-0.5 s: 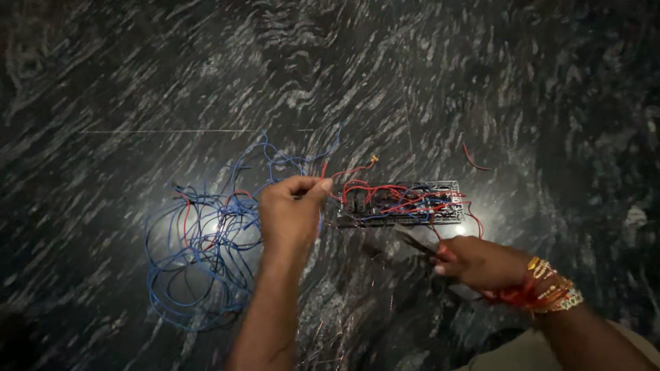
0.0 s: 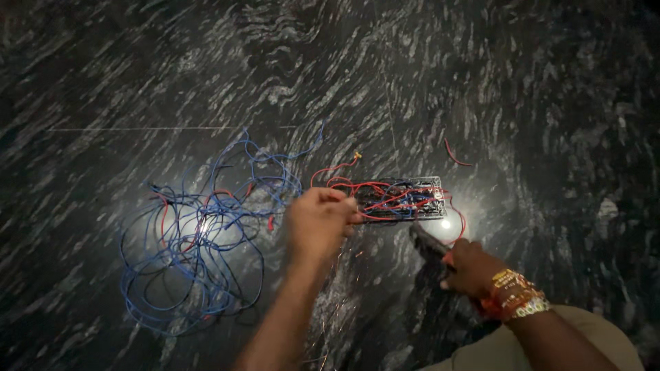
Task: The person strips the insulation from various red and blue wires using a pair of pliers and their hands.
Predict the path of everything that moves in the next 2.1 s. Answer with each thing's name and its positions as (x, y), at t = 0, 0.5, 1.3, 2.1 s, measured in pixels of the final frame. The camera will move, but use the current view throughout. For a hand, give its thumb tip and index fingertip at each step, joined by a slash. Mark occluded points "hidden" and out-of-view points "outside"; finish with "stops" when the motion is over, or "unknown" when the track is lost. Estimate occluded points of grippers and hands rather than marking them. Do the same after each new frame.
red-handled pliers: (454, 262) (460, 262) (470, 263) (470, 263)
thin stripped wire piece: (356, 211) (405, 237) (358, 251) (353, 244)
left hand: (348, 200)/(346, 200) (402, 234)/(390, 236) (344, 272)/(335, 267) (360, 265)/(350, 245)
right hand: (444, 288)/(454, 259) (419, 259)/(417, 216) (368, 282)/(358, 269) (360, 251)/(353, 246)

